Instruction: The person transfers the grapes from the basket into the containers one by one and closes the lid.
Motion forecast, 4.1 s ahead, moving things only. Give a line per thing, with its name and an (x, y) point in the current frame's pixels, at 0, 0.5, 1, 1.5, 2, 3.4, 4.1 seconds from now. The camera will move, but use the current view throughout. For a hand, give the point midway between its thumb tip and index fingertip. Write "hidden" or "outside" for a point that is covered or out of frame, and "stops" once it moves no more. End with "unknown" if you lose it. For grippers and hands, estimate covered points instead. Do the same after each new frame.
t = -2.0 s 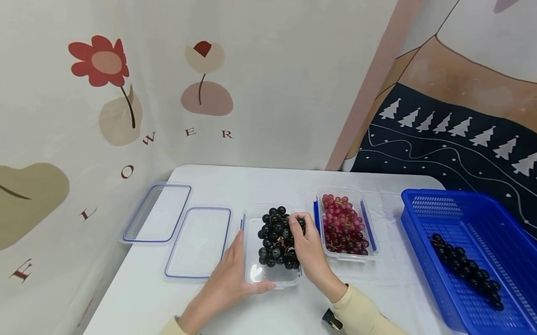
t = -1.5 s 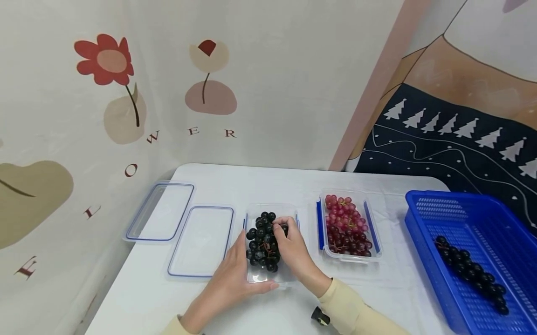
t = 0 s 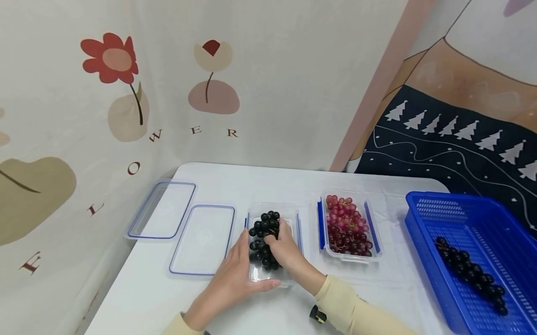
right hand: (267, 226) (265, 224) (266, 222) (257, 233) (259, 236) (318, 236) (387, 238)

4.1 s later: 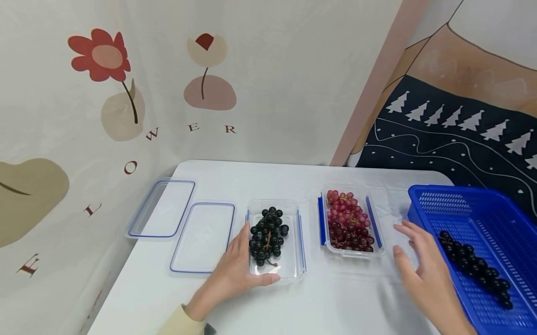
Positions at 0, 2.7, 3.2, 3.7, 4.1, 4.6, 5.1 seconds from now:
long bunch of black grapes: (476, 267) (486, 255) (483, 253) (479, 251) (438, 251) (371, 249) (311, 240)
right hand: (389, 234) (496, 252) unknown

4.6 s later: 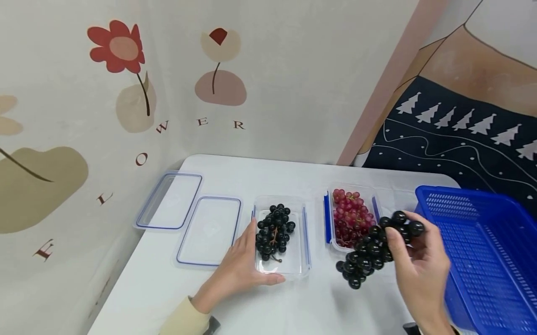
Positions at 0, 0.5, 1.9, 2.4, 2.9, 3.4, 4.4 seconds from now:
long bunch of black grapes: (378, 248) (319, 237) (289, 244) (289, 242) (288, 240) (287, 240) (292, 240)
right hand: (392, 221) (324, 210) (282, 217) (283, 225) (278, 241) (273, 240) (284, 240)

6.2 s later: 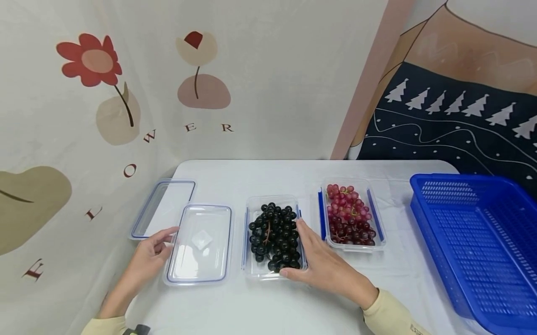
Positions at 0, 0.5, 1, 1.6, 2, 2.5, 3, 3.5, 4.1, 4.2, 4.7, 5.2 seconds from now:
clear lid with blue seal: (200, 244) (201, 238) (217, 228) (245, 222) (260, 223) (269, 224) (278, 202) (277, 205) (269, 229) (270, 230) (271, 234) (271, 234)
left hand: (166, 240) (165, 234) (182, 224) (208, 217) (222, 217) (231, 217) (237, 204) (230, 205) (239, 229) (240, 231) (241, 235) (237, 235)

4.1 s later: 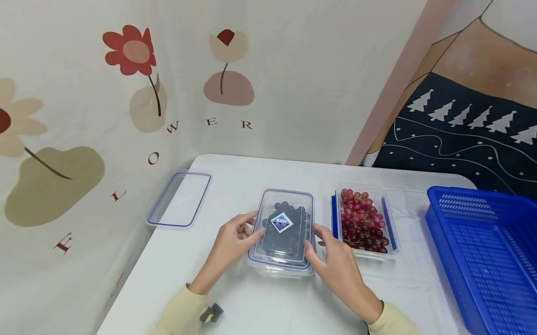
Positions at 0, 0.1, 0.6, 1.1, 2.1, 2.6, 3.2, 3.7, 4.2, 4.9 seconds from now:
left hand: (254, 223) (255, 225) (255, 229) (251, 230) (253, 230) (228, 222) (177, 199) (164, 197) (161, 194) (154, 201)

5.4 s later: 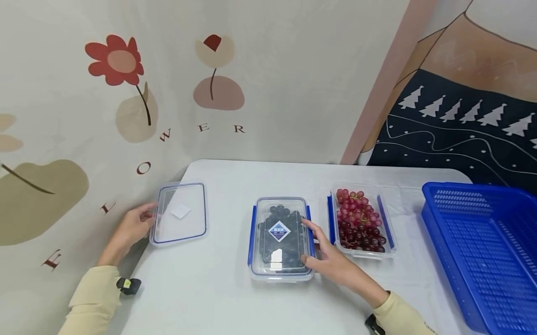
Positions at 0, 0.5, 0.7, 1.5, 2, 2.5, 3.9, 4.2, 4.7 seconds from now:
clear lid with blue seal: (180, 213) (184, 213) (188, 209) (216, 201) (242, 197) (264, 197) (303, 208) (311, 209) (324, 211)
left hand: (146, 212) (151, 212) (155, 208) (181, 198) (205, 193) (227, 191) (266, 199) (274, 201) (287, 202)
right hand: (295, 239) (295, 236) (296, 235) (297, 229) (298, 223) (304, 205) (327, 202) (334, 203) (347, 206)

